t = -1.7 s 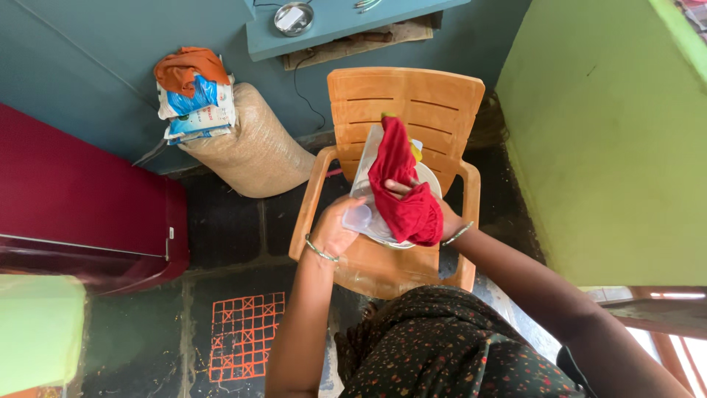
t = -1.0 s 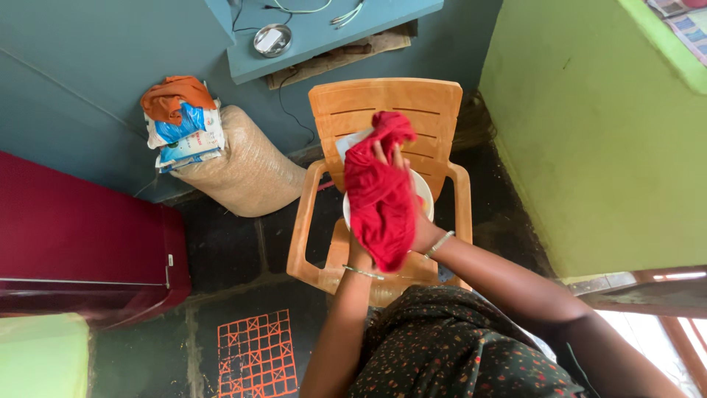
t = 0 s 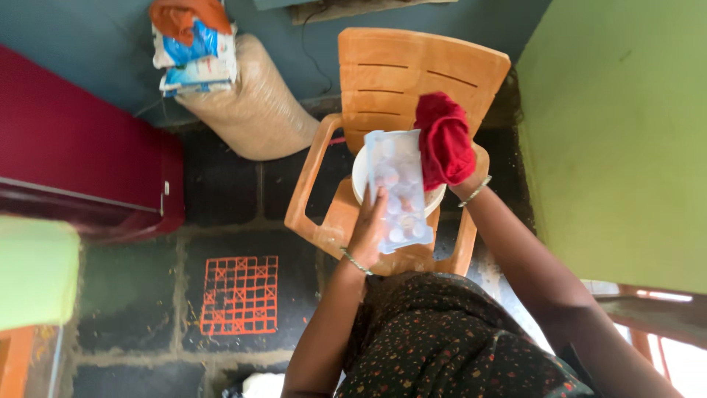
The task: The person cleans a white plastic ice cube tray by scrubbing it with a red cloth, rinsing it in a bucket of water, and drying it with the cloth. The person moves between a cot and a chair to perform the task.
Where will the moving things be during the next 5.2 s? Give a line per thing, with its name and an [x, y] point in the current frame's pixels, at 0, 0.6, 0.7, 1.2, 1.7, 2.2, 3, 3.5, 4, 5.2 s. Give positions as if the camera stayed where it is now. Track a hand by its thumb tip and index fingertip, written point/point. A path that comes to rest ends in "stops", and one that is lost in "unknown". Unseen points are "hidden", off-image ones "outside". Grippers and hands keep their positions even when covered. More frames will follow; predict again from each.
red cloth: [444, 139] [450, 173] [451, 178] [412, 179] [395, 177] [413, 189] [401, 188] [400, 185] [394, 192] [398, 190]
white plastic ice cube tray: [397, 189] [347, 211] [348, 217] [355, 230] [345, 210] stops
left hand: [377, 188]/[385, 174] [351, 230]/[347, 218] [353, 234]/[349, 222] [362, 244]/[358, 231] [396, 191]/[379, 168] [403, 186]/[404, 180] [398, 162]/[393, 173] [385, 173]/[405, 190] [398, 190]/[406, 194] [411, 205]/[411, 207]
right hand: [427, 162]/[434, 130] [442, 170]/[445, 160] [443, 173]/[444, 165] [409, 186]/[408, 181] [392, 194]/[396, 182] [415, 202]/[417, 196] [402, 189]/[410, 173] [404, 166]/[408, 160] [401, 185]/[405, 182] [396, 175]/[393, 171]

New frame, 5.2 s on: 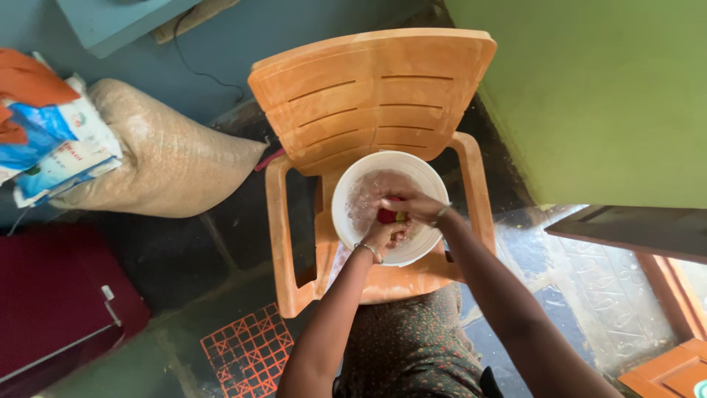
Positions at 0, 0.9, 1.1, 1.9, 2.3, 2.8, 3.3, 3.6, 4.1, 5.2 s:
red cloth: [390, 213] hidden hidden [424, 212] [444, 240] [412, 204] [499, 212] [593, 125] [624, 128] [615, 183]
white plastic ice cube tray: [338, 263] [338, 263] [338, 263] [338, 263] [350, 267] [336, 276] [289, 214] [403, 152] outside outside
left hand: [410, 222]/[409, 223] [415, 213]/[409, 210] [414, 204]/[403, 194] [333, 253]/[327, 232] [358, 281]/[328, 268] [348, 281]/[331, 278] [280, 200]/[292, 203] [343, 136]/[346, 166] [443, 173]/[452, 146] [617, 228]/[523, 160]
right hand: [385, 202]/[376, 194] [376, 187]/[367, 181] [381, 178]/[379, 171] [422, 190]/[417, 192] [431, 219]/[427, 214] [463, 214]/[464, 194] [556, 156]/[541, 154] outside [506, 208]/[556, 119] [605, 163]/[599, 156]

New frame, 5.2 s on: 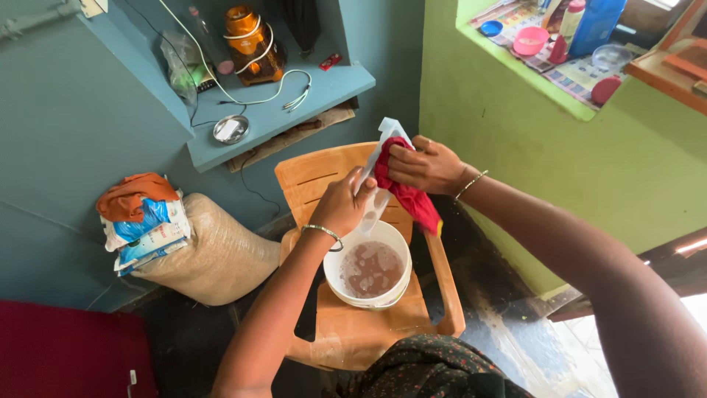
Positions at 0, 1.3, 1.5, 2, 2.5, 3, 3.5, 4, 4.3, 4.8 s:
red cloth: [407, 182] [397, 209] [392, 200] [387, 213] [382, 184] [372, 187] [381, 189] [369, 182] [379, 189] [378, 216]
white plastic ice cube tray: [378, 177] [360, 210] [367, 208] [359, 207] [365, 217] [353, 194] [344, 197] [345, 184] [352, 185] [353, 197]
left hand: [375, 181]/[366, 177] [378, 230]/[349, 180] [391, 238]/[354, 185] [365, 243]/[346, 183] [379, 236]/[347, 191] [368, 218]/[336, 183] [351, 224]/[329, 179] [365, 221]/[332, 176] [368, 224]/[337, 181] [355, 215]/[336, 182]
right hand: [400, 175]/[391, 170] [368, 193]/[377, 172] [374, 172]/[380, 176] [384, 202]/[383, 192] [361, 206]/[377, 199] [375, 161]/[370, 168] [366, 214]/[369, 186] [354, 189]/[370, 175] [371, 182]/[378, 174] [369, 229]/[380, 210]

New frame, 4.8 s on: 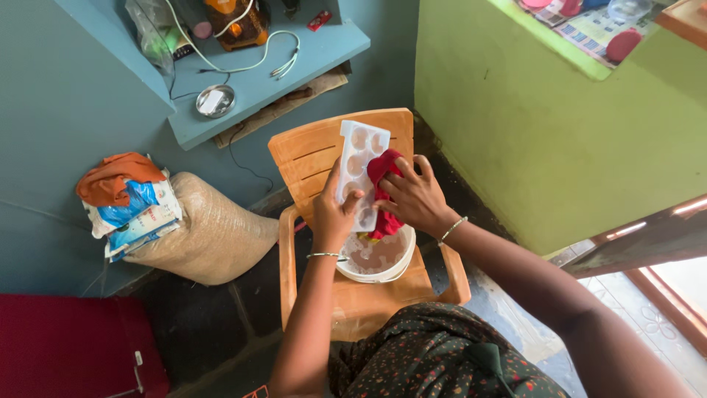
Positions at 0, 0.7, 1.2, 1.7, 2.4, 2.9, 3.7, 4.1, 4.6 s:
red cloth: [384, 190] [378, 211] [396, 144] [363, 191] [358, 209] [370, 199] [368, 197] [366, 231] [373, 214]
white plastic ice cube tray: [361, 174] [374, 163] [352, 158] [353, 152] [349, 146] [352, 156] [338, 164] [328, 160] [342, 147]
left hand: [362, 192]/[339, 156] [374, 204]/[355, 163] [352, 158]/[340, 136] [336, 158]/[329, 139] [342, 168]/[335, 139] [329, 167]/[329, 147] [315, 172]/[314, 157] [300, 174]/[306, 156] [321, 172]/[321, 149]
right hand: [375, 205]/[386, 183] [380, 185]/[380, 188] [388, 180]/[379, 172] [370, 166]/[372, 163] [369, 176]/[365, 177] [363, 197]/[372, 190] [359, 191]/[365, 193] [370, 234]/[375, 216] [369, 200]/[372, 198]

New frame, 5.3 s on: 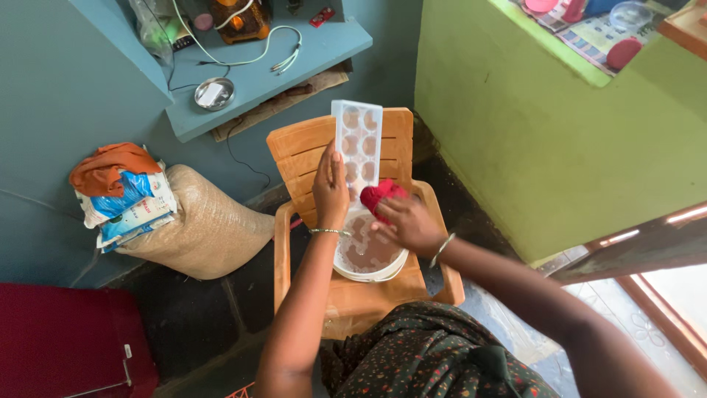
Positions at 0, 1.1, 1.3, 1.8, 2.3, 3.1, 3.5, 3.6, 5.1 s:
red cloth: [382, 199] [361, 218] [371, 190] [344, 224] [396, 212] [442, 183] [441, 192] [440, 196] [438, 173]
white plastic ice cube tray: [358, 149] [340, 154] [355, 146] [338, 169] [352, 172] [400, 152] [389, 162] [387, 164] [352, 155]
left hand: [336, 154]/[336, 139] [321, 168]/[322, 151] [334, 170]/[334, 149] [320, 172]/[323, 160] [340, 180]/[355, 180] [402, 156]/[399, 167] [389, 167]/[387, 182] [386, 168]/[383, 184] [352, 179]/[347, 173]
right hand: [374, 224]/[377, 209] [370, 218]/[366, 201] [360, 209]/[357, 192] [351, 213]/[343, 202] [389, 209]/[387, 200] [436, 202]/[433, 194] [424, 205]/[414, 210] [425, 198]/[405, 206] [404, 214]/[401, 190]

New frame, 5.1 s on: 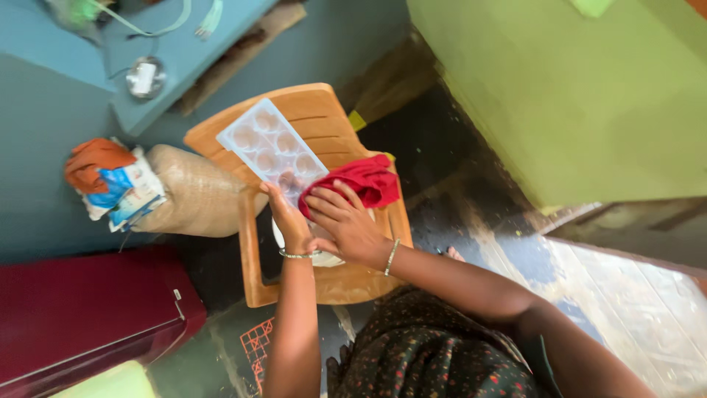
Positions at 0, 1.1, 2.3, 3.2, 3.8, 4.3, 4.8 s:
red cloth: [356, 184] [161, 343] [289, 274] [231, 267] [186, 316] [161, 343] outside
white plastic ice cube tray: [276, 157] [132, 314] [279, 195] [303, 277] [231, 290] [178, 306] [137, 362]
left hand: [273, 189]/[279, 173] [133, 350]/[153, 309] [266, 306]/[277, 288] [200, 268]/[205, 251] [157, 319]/[156, 306] [182, 351]/[158, 333] outside/[106, 397]
right hand: [309, 243]/[312, 210] [134, 337]/[120, 303] [290, 186]/[294, 191] [274, 256]/[265, 284] [261, 255]/[239, 256] [175, 285]/[170, 265] [96, 359]/[103, 330]

